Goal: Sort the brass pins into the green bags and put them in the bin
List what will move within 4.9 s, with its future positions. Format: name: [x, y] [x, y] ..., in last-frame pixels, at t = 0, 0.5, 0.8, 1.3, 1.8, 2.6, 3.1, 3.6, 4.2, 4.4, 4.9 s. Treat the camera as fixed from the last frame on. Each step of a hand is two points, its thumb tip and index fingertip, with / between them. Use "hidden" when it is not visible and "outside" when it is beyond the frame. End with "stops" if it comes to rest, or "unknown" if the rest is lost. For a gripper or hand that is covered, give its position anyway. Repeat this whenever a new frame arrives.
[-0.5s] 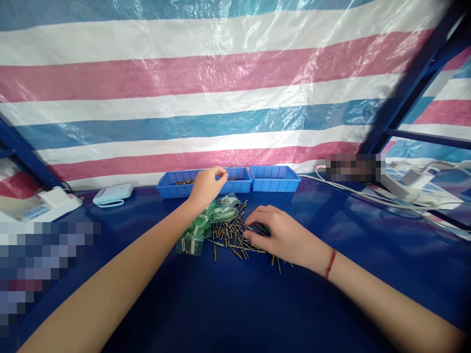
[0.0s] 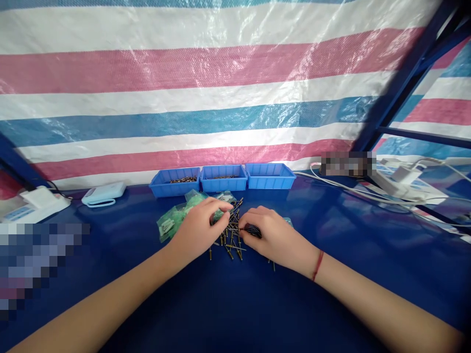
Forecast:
brass pin: hidden [238, 222] [236, 220] [235, 219] [224, 165] hidden hidden hidden hidden hidden hidden
left hand: [226, 213]/[233, 210] [235, 223]/[239, 223] [234, 222]/[237, 222] [230, 219]/[235, 219] [222, 171]/[224, 170] [236, 214]/[245, 223] [238, 215]/[248, 230] [242, 224]/[248, 228] [226, 173]/[224, 167] [228, 196]/[231, 194] [236, 212]/[248, 224]
right hand: [245, 231]/[241, 235] [241, 226]/[238, 231] [236, 226]/[232, 232] [236, 221]/[237, 225] [254, 201]/[253, 205] [243, 202]/[242, 209] [242, 204]/[245, 216] [236, 216]/[234, 214] [254, 215]/[257, 219] [252, 212]/[253, 218] [242, 204]/[246, 216]

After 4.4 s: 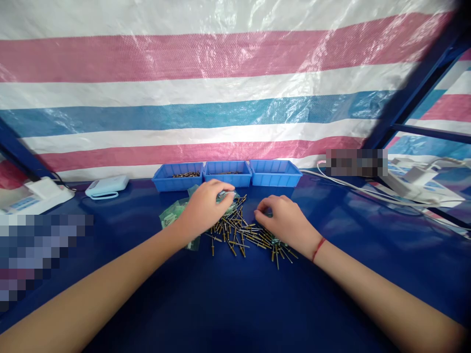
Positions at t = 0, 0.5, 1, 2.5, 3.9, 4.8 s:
left hand: [232, 193]/[236, 191] [241, 210]/[253, 222] [249, 215]/[252, 231] [229, 192]/[229, 185] [231, 224]/[235, 220] [222, 178]/[225, 170]
right hand: [257, 210]/[258, 216] [248, 202]/[251, 214] [246, 203]/[253, 219] [257, 215]/[257, 222] [240, 217]/[240, 215] [252, 226]/[250, 227]

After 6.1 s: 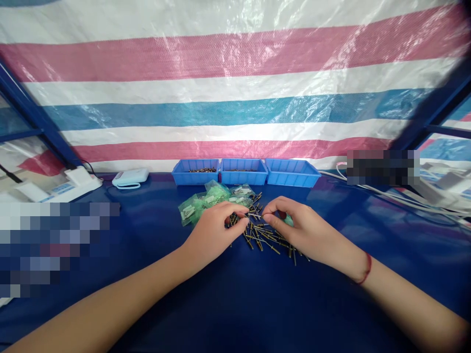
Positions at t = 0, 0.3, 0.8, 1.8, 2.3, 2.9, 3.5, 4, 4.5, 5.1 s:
left hand: [245, 219]/[250, 214] [251, 220]/[254, 221] [248, 217]/[252, 220] [241, 193]/[246, 189] [256, 215]/[260, 211] [256, 212]/[261, 214] [249, 176]/[250, 170] [252, 209]/[260, 202] [255, 203]/[267, 210] [256, 203]/[270, 214]
right hand: [266, 212]/[265, 220] [262, 215]/[262, 222] [262, 213]/[261, 217] [266, 208]/[262, 210] [264, 210]/[260, 216] [270, 212]/[262, 200] [266, 229]/[263, 231] [269, 220]/[258, 218] [275, 197]/[270, 203] [274, 195]/[274, 203]

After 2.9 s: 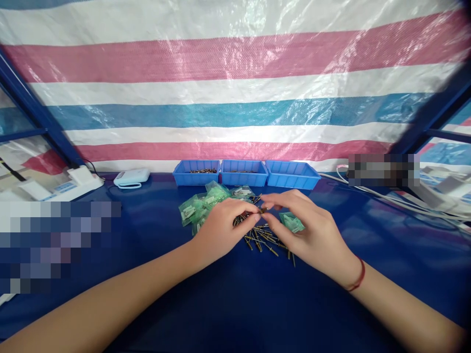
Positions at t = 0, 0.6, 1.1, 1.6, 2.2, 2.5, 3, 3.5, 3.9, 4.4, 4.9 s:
brass pin: hidden hidden hidden [271, 210] [269, 211] [270, 210] [269, 213] [245, 159] hidden hidden hidden
left hand: [255, 213]/[260, 215] [249, 178]/[249, 172] [252, 210]/[260, 203] [254, 204]/[267, 211] [256, 204]/[269, 216] [257, 204]/[270, 216] [267, 220]/[269, 225] [242, 168]/[243, 172] [245, 180]/[247, 176] [263, 209]/[271, 219] [266, 213]/[272, 229]
right hand: [269, 213]/[261, 201] [265, 230]/[262, 232] [268, 222]/[258, 220] [274, 199]/[269, 204] [273, 197]/[273, 205] [274, 196]/[274, 205] [267, 205]/[273, 211] [284, 199]/[284, 206] [271, 204]/[270, 209] [269, 198]/[268, 208] [267, 199]/[268, 211]

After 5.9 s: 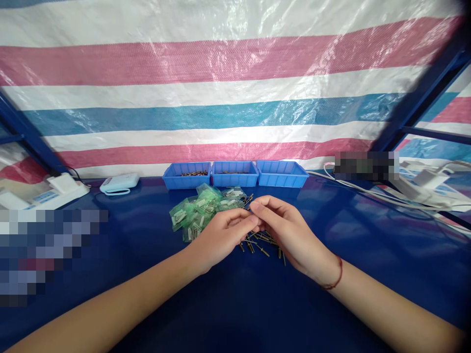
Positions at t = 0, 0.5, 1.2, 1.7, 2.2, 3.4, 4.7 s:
brass pin: [255, 215] [246, 181] hidden hidden hidden hidden hidden
left hand: [258, 215]/[261, 230] [243, 188]/[244, 194] [242, 205]/[248, 202] [249, 215]/[248, 216] [244, 210]/[244, 209] [242, 209]/[246, 209] [233, 199]/[239, 193]
right hand: [252, 203]/[253, 215] [265, 198]/[261, 191] [263, 213]/[264, 219] [245, 213]/[245, 223] [241, 219]/[241, 224] [244, 216]/[251, 221] [258, 202]/[248, 200]

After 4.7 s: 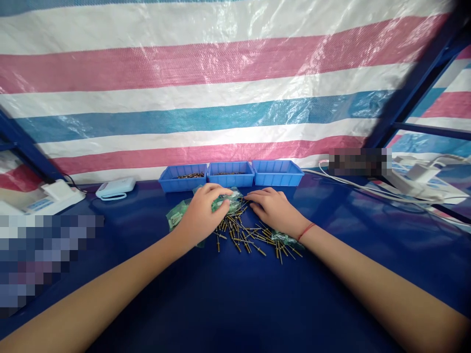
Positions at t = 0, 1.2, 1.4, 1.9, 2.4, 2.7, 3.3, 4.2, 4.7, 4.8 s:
brass pin: hidden [245, 209] [245, 209] [239, 212] [240, 212] [240, 212] [234, 173] hidden hidden hidden
left hand: [227, 200]/[234, 194] [229, 220]/[242, 219] [229, 220]/[240, 218] [236, 215]/[240, 218] [237, 215]/[241, 221] [236, 216]/[241, 214] [230, 176]/[233, 174] [235, 218]/[239, 211] [236, 219]/[241, 217] [236, 220]/[242, 218]
right hand: [253, 202]/[244, 200] [252, 213]/[247, 211] [252, 208]/[248, 207] [242, 217]/[241, 209] [242, 213]/[243, 212] [243, 213]/[242, 211] [249, 206]/[245, 196] [245, 214]/[243, 220] [241, 218]/[239, 224] [241, 217]/[241, 221]

